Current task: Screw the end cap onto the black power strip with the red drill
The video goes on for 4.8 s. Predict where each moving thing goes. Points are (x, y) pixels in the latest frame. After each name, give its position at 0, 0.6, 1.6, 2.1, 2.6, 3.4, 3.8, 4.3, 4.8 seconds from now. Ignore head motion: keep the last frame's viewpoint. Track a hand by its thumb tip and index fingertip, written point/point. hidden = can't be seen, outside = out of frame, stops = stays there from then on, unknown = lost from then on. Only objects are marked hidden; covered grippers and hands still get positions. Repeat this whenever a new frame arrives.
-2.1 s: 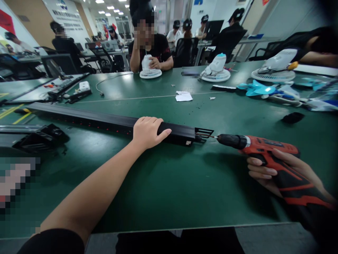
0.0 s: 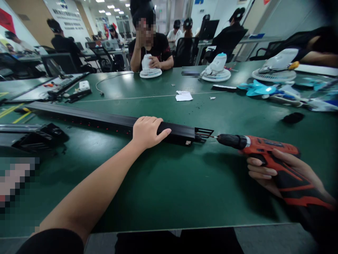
right hand: (267, 152)/(253, 149) (267, 153)/(251, 149) (275, 152)/(259, 151) (275, 154)/(257, 156) (278, 158)/(264, 158) (276, 155)/(263, 157) (276, 157)/(260, 157) (283, 149)/(255, 149) (293, 148)/(255, 146)

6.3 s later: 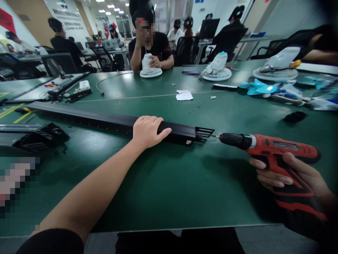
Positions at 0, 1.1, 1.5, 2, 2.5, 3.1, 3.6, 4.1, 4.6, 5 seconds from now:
right hand: (279, 153)/(266, 162) (275, 152)/(254, 160) (276, 154)/(263, 163) (275, 150)/(265, 163) (272, 151)/(266, 164) (274, 152)/(262, 160) (272, 153)/(259, 161) (272, 151)/(261, 160) (270, 152)/(263, 157) (268, 151)/(259, 156)

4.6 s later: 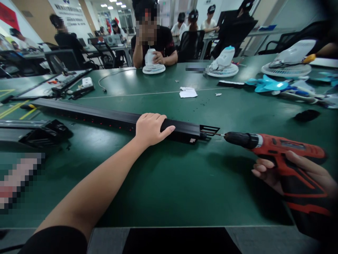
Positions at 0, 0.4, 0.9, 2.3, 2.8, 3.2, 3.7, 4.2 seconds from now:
right hand: (278, 152)/(271, 157) (276, 151)/(267, 156) (281, 147)/(272, 154) (279, 149)/(270, 158) (279, 149)/(271, 158) (281, 149)/(271, 156) (281, 149)/(268, 155) (282, 150)/(265, 153)

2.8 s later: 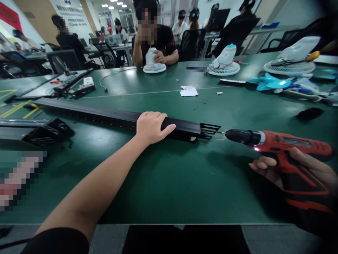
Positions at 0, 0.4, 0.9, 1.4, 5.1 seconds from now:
right hand: (281, 146)/(273, 156) (283, 147)/(273, 154) (283, 146)/(269, 153) (284, 147)/(267, 151) unknown

